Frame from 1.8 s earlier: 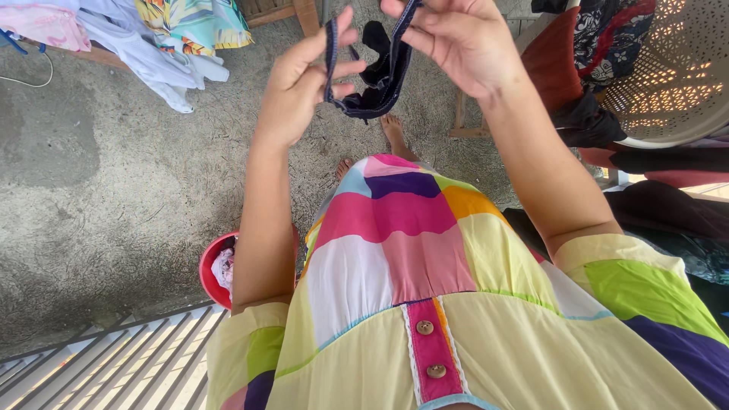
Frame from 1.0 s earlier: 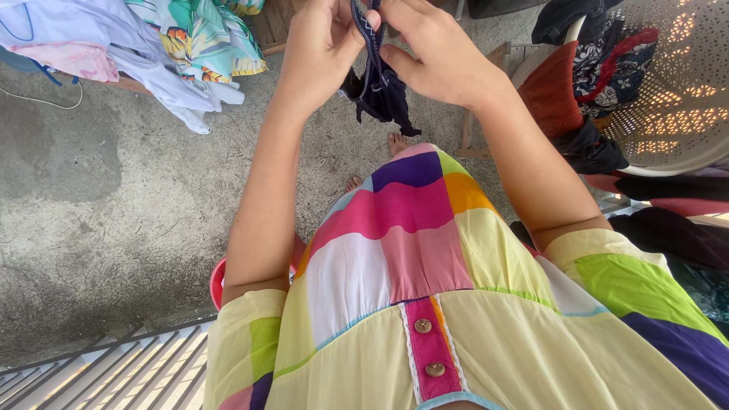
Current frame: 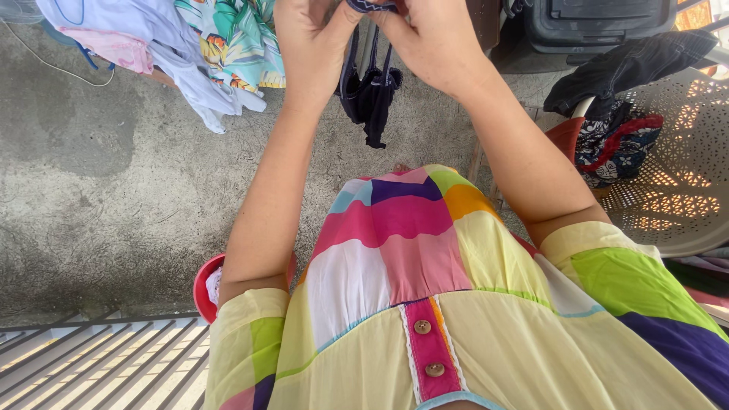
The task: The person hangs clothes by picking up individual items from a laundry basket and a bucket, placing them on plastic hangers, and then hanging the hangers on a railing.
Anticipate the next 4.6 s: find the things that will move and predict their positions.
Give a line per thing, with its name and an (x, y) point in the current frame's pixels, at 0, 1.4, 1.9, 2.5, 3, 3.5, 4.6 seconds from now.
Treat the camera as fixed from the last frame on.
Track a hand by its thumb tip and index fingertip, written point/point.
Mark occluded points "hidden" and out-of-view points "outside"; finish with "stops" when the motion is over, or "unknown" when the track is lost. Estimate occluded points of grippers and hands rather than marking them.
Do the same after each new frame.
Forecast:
navy strappy top: (370, 93) (374, 88) (363, 94) (381, 112) (390, 155) (397, 177) (408, 199)
black plastic hanger: hidden hidden outside (474, 49) (382, 40) (382, 68) (446, 149)

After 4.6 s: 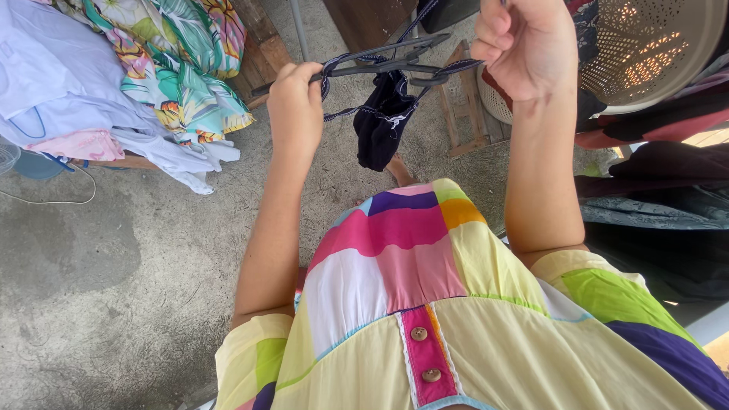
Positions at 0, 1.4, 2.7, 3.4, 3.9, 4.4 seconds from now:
navy strappy top: (382, 123) (407, 88) (624, 200) (727, 123) hidden hidden
black plastic hanger: (393, 57) (469, 33) (704, 233) outside outside outside
teal patterned top: hidden hidden hidden hidden (681, 52) (551, 94)
left hand: (317, 80)/(318, 66) outside/(403, 7) outside outside outside outside

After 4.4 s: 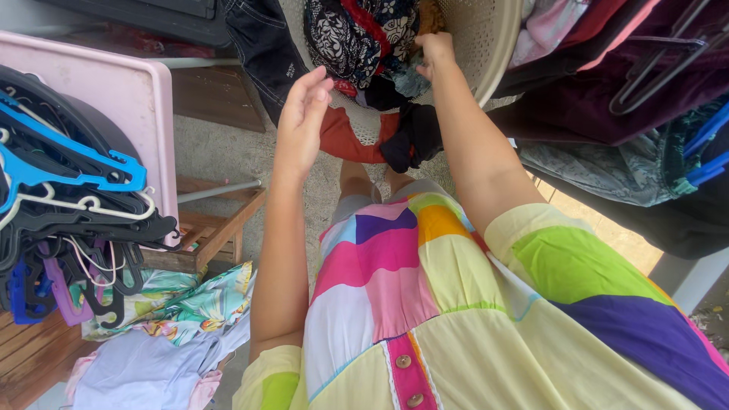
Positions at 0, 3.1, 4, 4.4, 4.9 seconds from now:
teal patterned top: (410, 77) outside outside outside outside
light blue plastic hanger: (57, 159) hidden (80, 161) (107, 203) outside
left hand: (320, 88)/(320, 65) outside outside outside outside
right hand: (415, 40)/(422, 37) (199, 372)/(155, 375) (77, 156)/(66, 142) (47, 169)/(60, 171) (172, 409)/outside

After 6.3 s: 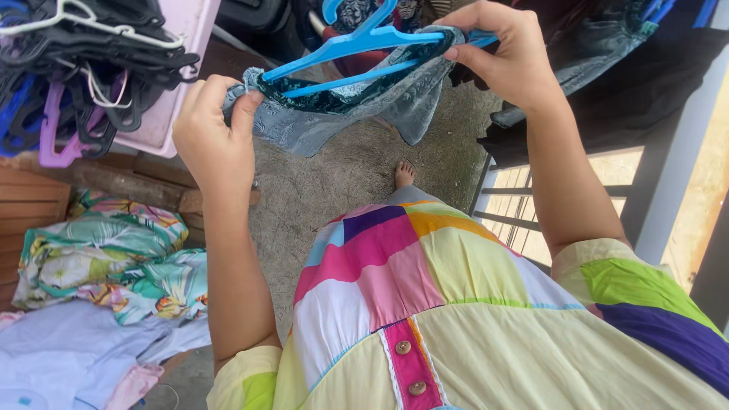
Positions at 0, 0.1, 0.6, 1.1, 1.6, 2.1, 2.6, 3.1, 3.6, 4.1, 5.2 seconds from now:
teal patterned top: (353, 102) (373, 88) (487, 27) (553, 101) (567, 243) (617, 113) (637, 23) (612, 54) (579, 30) stops
light blue plastic hanger: (359, 48) (390, 39) outside (615, 34) (634, 246) (719, 51) outside outside outside outside hidden
left hand: (258, 90)/(239, 91) (302, 72)/(283, 70) outside outside (657, 11)/(707, 6) (607, 4)/outside outside outside (405, 4)/outside outside outside
right hand: (443, 50)/(444, 28) (486, 30)/(488, 13) outside (670, 152)/(681, 141) (614, 348)/(622, 347) (680, 151)/(695, 151) (702, 7)/(709, 13) (691, 18)/(707, 21) outside (390, 8)/outside (363, 2)/outside

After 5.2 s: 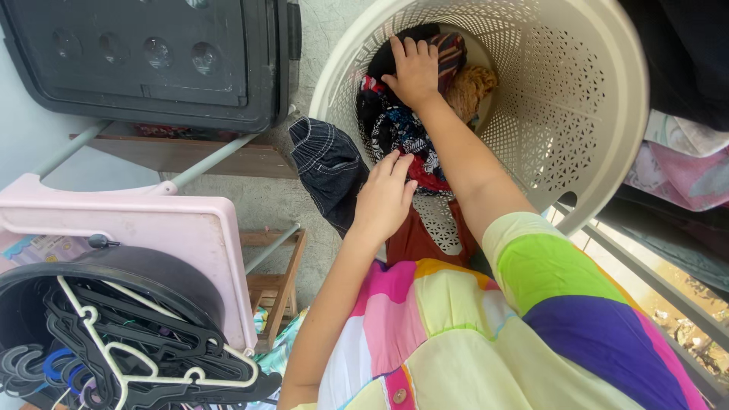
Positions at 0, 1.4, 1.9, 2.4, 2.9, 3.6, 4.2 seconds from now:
black top: (401, 51) outside outside outside outside outside outside
left hand: (414, 183)/(409, 156) outside outside outside outside outside outside
right hand: (385, 77)/(393, 35) outside outside outside outside outside outside

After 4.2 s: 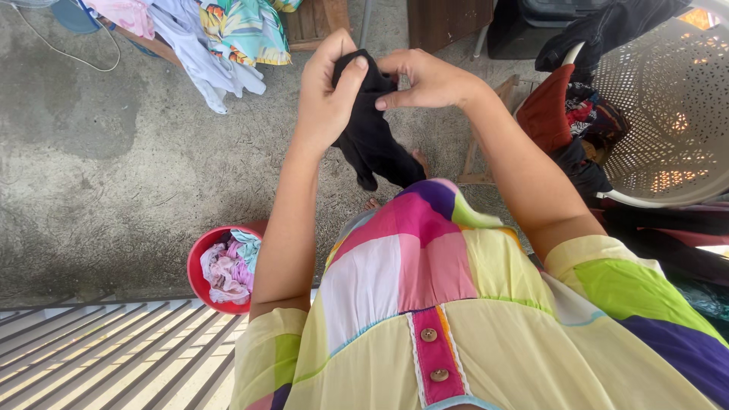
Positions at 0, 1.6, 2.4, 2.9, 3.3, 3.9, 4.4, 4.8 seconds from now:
black top: (370, 125) (382, 17) outside outside (310, 46) (326, 138) (320, 129) (365, 115)
black plastic hanger: hidden hidden outside outside (282, 3) (307, 67) (355, 98) (372, 63)
left hand: (361, 61)/(347, 73) (366, 24)/outside outside outside (253, 48)/outside (269, 108)/(278, 67) (251, 132)/(268, 95) (335, 123)/(324, 79)
right hand: (378, 107)/(368, 77) outside outside outside (376, 10)/outside (378, 69)/(361, 76) (378, 95)/(381, 95) (386, 66)/(386, 70)

